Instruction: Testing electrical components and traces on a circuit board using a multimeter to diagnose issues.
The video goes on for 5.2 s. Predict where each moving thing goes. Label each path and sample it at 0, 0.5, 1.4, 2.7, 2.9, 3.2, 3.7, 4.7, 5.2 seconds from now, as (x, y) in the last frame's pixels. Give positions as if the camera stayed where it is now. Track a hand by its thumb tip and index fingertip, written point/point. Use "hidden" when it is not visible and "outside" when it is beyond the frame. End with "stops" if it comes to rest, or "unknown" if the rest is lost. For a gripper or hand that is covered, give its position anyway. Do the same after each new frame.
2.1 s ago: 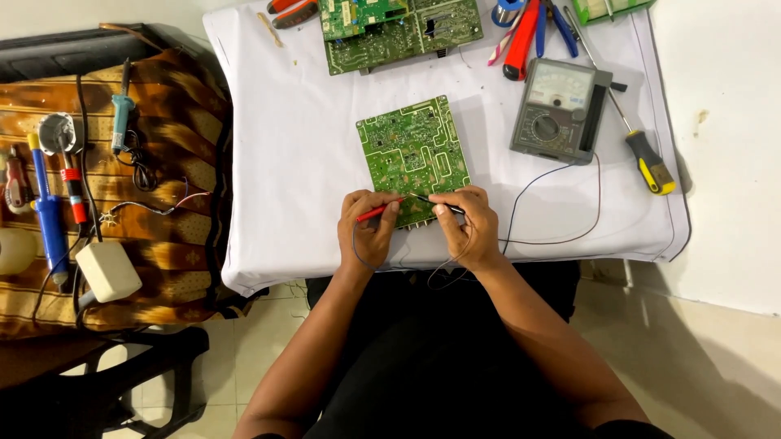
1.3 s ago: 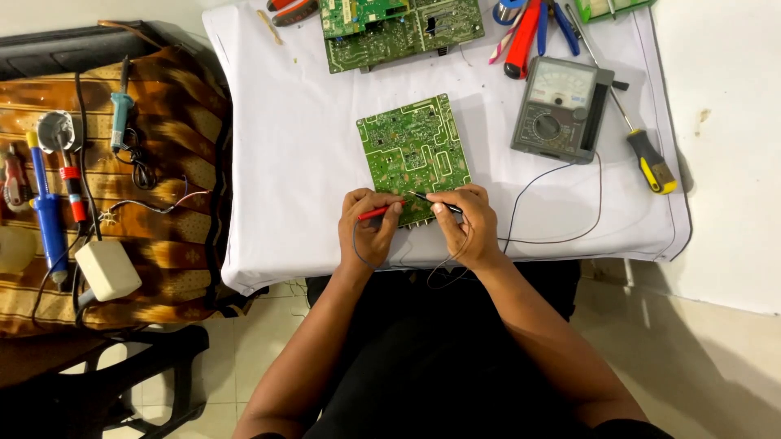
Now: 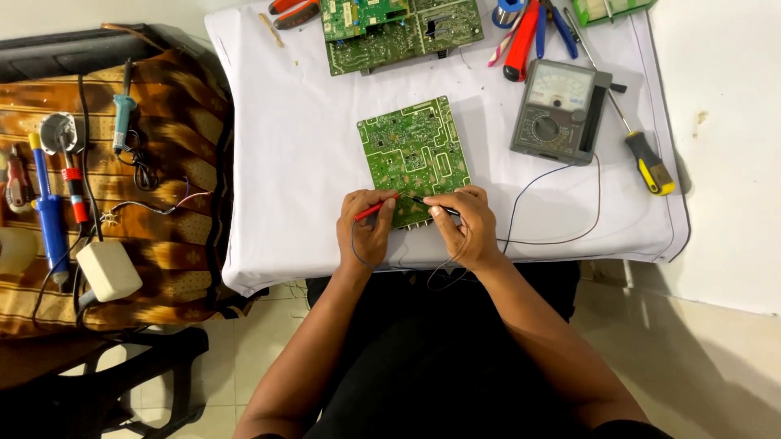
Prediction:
red multimeter probe: (373, 210) (373, 210) (365, 203) (357, 201) (358, 203) (358, 203) (361, 205) (366, 207) (368, 208)
left hand: (391, 199)/(392, 197) (392, 199)/(393, 197) (382, 193)/(377, 193) (368, 190)/(368, 189) (371, 192)/(371, 192) (370, 192)/(370, 192) (373, 195)/(374, 196) (379, 198)/(382, 200) (383, 199)/(385, 199)

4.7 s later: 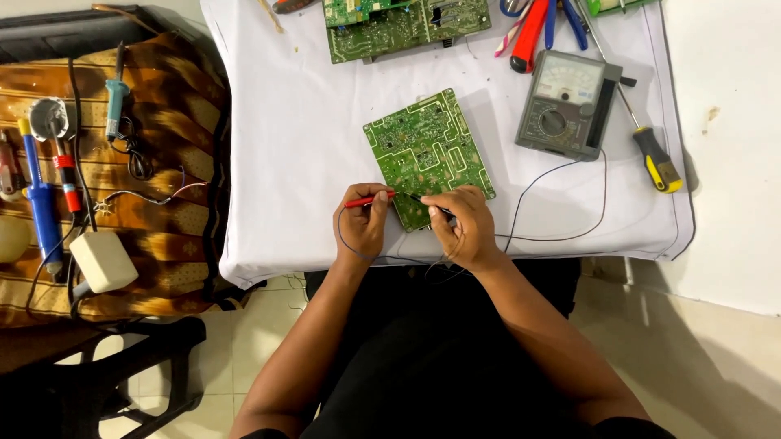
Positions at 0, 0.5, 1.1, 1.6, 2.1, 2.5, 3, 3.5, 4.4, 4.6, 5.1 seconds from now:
black multimeter probe: (436, 206) (440, 206) (440, 204) (439, 204) (439, 204) (440, 203) (451, 198) stops
right hand: (432, 207)/(421, 202) (438, 205)/(428, 202) (434, 204)/(426, 200) (436, 203)/(425, 199) (434, 204)/(426, 200) (436, 203)/(426, 198) (446, 196)/(437, 189) (443, 198)/(438, 192) stops

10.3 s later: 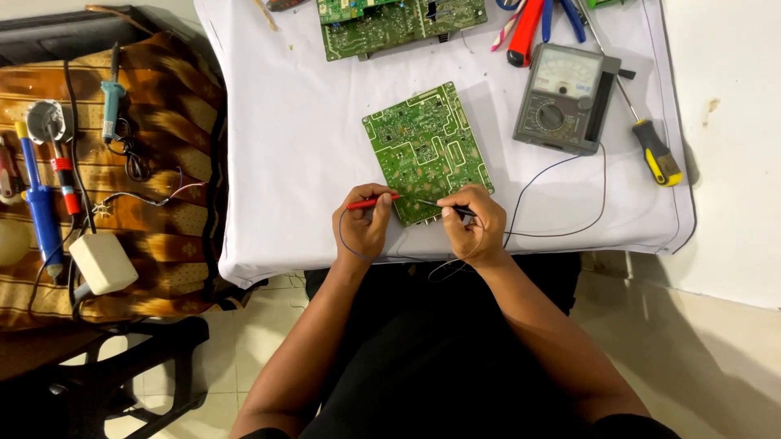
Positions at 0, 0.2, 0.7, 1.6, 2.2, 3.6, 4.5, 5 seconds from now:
black multimeter probe: (454, 209) (453, 212) (454, 211) (469, 190) (480, 172) (478, 165) stops
left hand: (390, 192)/(388, 194) (390, 198)/(388, 195) (389, 198)/(387, 195) (386, 194)/(382, 193) (384, 191)/(380, 189) (369, 186)/(370, 186) stops
right hand: (446, 205)/(441, 205) (445, 210)/(441, 212) (447, 208)/(440, 210) (467, 188)/(462, 188) (472, 162)/(476, 159) (467, 157)/(461, 152) stops

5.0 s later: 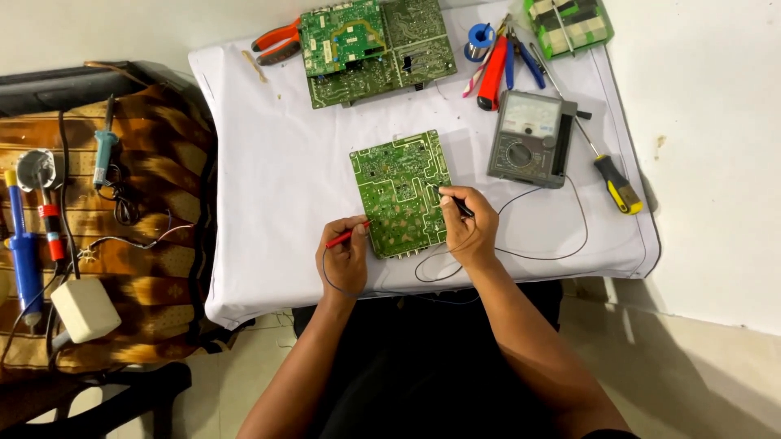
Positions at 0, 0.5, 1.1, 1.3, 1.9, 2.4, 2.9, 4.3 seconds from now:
black multimeter probe: (456, 201) (458, 202) (458, 201) (458, 201) (448, 212) (443, 210) (444, 212) (468, 201)

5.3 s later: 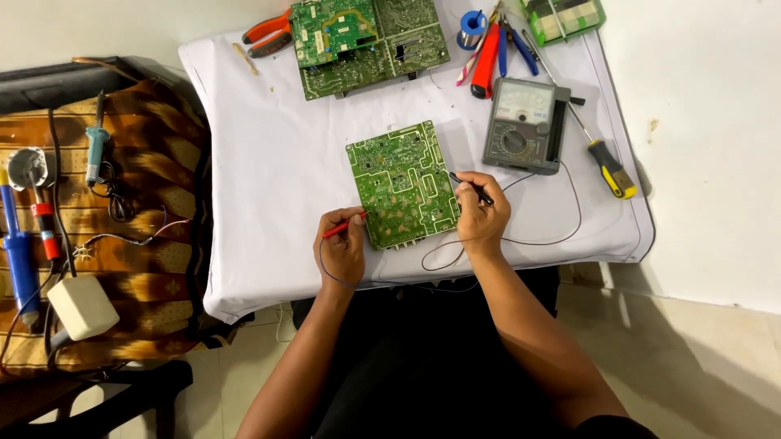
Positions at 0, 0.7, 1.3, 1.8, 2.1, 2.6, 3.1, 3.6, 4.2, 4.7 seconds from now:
black multimeter probe: (472, 188) (470, 163) (469, 159) (468, 159) (469, 158) (478, 160) (470, 158) (468, 161) (467, 160) (453, 180)
square green circuit board: (403, 185) (403, 185) (403, 185) (403, 185) (403, 185) (403, 185) (403, 185) (403, 185) (403, 185) (382, 203)
right hand: (464, 186)/(458, 179) (455, 164)/(453, 160) (454, 162)/(451, 164) (452, 164)/(449, 165) (454, 163)/(451, 164) (463, 159)/(461, 157) (458, 155)/(456, 152) (455, 157)/(453, 153) (455, 157)/(453, 153) (433, 179)/(430, 175)

